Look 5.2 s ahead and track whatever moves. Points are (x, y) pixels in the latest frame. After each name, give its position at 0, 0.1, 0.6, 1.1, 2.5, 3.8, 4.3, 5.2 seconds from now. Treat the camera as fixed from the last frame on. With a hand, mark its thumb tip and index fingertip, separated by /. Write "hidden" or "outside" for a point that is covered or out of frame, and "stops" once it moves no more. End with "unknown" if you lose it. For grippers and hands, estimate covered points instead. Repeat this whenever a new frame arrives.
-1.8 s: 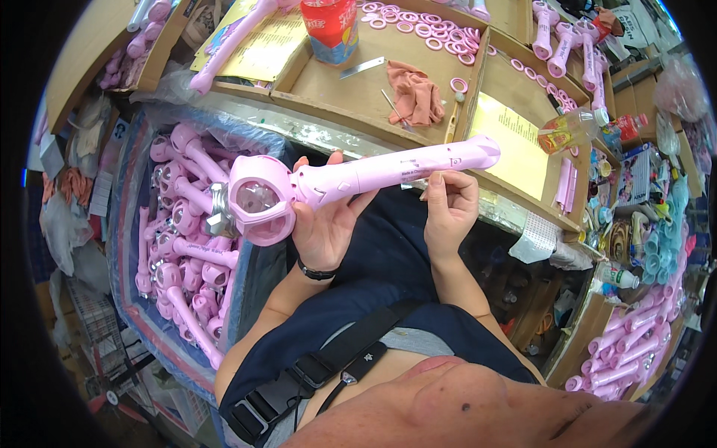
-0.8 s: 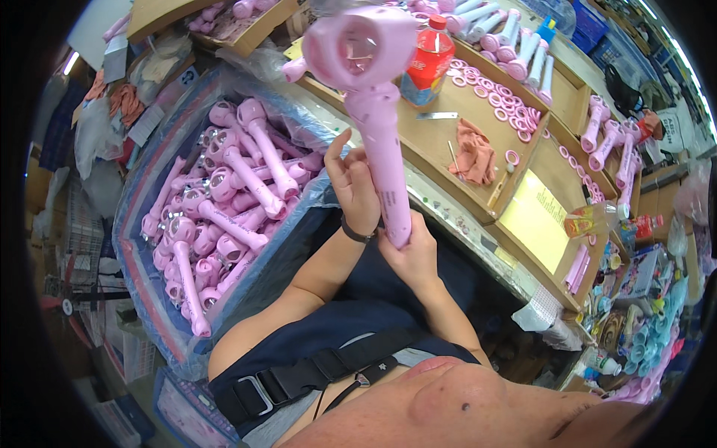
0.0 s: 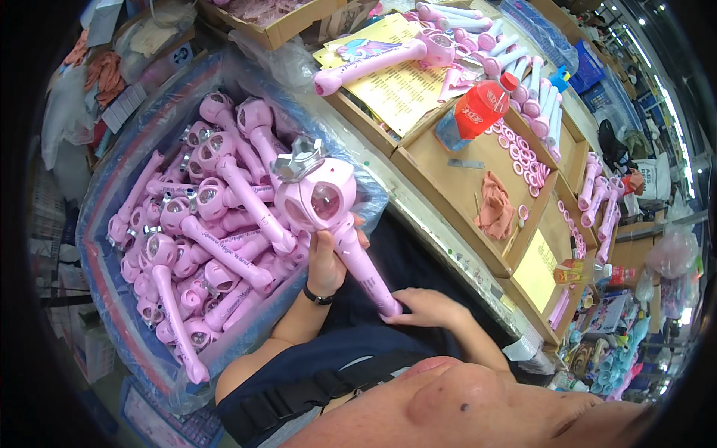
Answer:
pink toy wand with silver crown: (345, 237) (336, 233) (337, 225) (332, 225) (475, 273) (455, 258) (441, 249) (414, 221)
blue and purple toy wing: (361, 49) (361, 49) (361, 49) (385, 45) (550, 276) (524, 260) (513, 229) (490, 126)
left hand: (319, 231)/(352, 216) (317, 232)/(346, 216) (328, 231)/(345, 216) (329, 228)/(344, 212) (466, 236)/(471, 254) (439, 222)/(449, 247) (425, 213)/(437, 231) (375, 172)/(431, 182)
right hand: (388, 322)/(394, 308) (397, 296)/(401, 276) (403, 197)/(405, 189) (338, 63)/(351, 59) (502, 265)/(491, 263) (486, 246)/(464, 254) (468, 231)/(453, 243) (409, 306)/(404, 282)

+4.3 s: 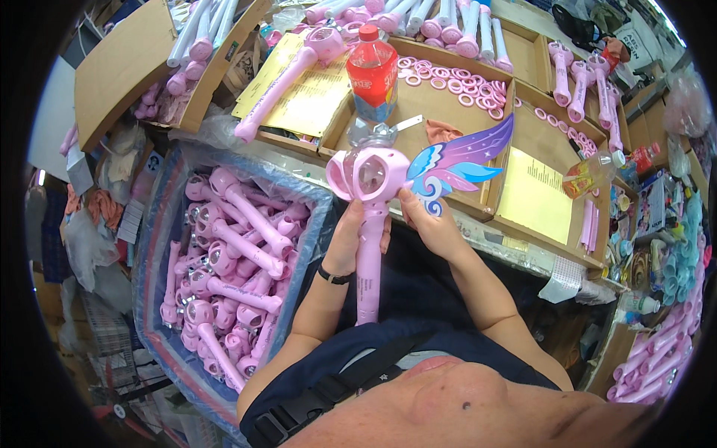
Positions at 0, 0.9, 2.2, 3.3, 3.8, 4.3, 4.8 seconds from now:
pink toy wand with silver crown: (372, 224) (339, 209) (532, 59) (525, 58) stops
blue and purple toy wing: (457, 168) (413, 78) stops
pink toy wand with silver crown: (239, 241) (239, 241) (239, 241) (239, 241) (239, 240) (269, 218) (418, 202)
salmon-colored cloth: (441, 132) (441, 132) (441, 132) (441, 132) (441, 132) (441, 132) (489, 118)
left hand: (352, 196)/(383, 205) (295, 184)/(349, 166) (397, 285)/(394, 270) (292, 259)/(294, 250) (258, 231)/(263, 228) (314, 280)/(299, 256) (426, 253)/(421, 228)
right hand: (404, 193)/(402, 210) (386, 287)/(378, 265) (526, 72)/(531, 80) (584, 165)/(591, 161) (596, 177)/(626, 174) (470, 169)/(470, 155) (506, 80)/(500, 76)

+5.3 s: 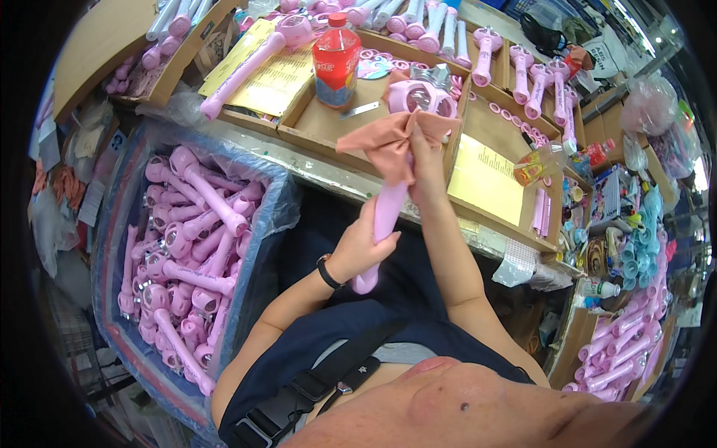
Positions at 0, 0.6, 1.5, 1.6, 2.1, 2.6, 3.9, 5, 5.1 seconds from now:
pink toy wand with silver crown: (395, 179) (397, 180) (417, 130) (407, 126) (288, 185) (288, 185) (367, 237) (358, 230) (355, 233)
salmon-colored cloth: (392, 140) (390, 164) (360, 208) (357, 214) (356, 264) (376, 261) (428, 201) (427, 185) (434, 157)
left hand: (397, 239)/(380, 197) (404, 234)/(397, 211) (322, 213)/(349, 189) (328, 205)/(354, 188) (251, 160)/(274, 147) (244, 167)/(284, 140) (384, 244)/(383, 219) (376, 226)/(381, 213) (353, 213)/(383, 216)
right hand: (416, 125)/(405, 122) (399, 152)/(413, 139) (361, 201)/(369, 182) (349, 224)/(366, 194) (356, 263)/(354, 234) (375, 237)/(355, 250) (441, 157)/(410, 131) (436, 147)/(427, 131) (422, 135)/(422, 123)

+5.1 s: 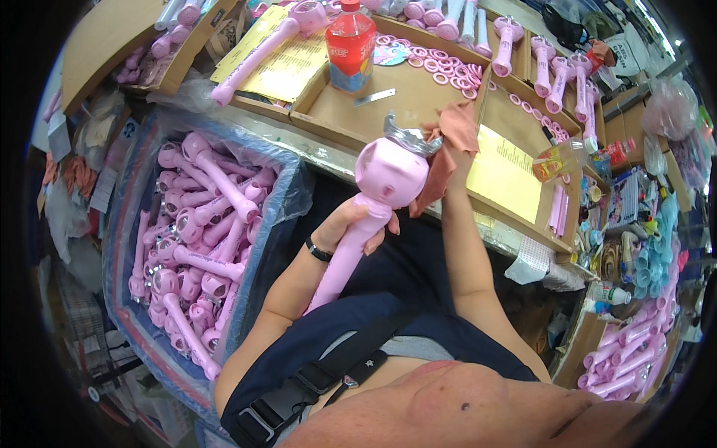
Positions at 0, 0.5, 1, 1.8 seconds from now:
pink toy wand with silver crown: (365, 224) (331, 188) (361, 163) (355, 179)
salmon-colored cloth: (450, 148) (434, 106) stops
left hand: (364, 204)/(395, 208) (291, 156)/(360, 161) (371, 170)/(372, 152) (319, 143)/(315, 119)
right hand: (439, 125)/(439, 112) (372, 223)/(368, 215) (365, 243)/(380, 224) (371, 275)/(371, 257)

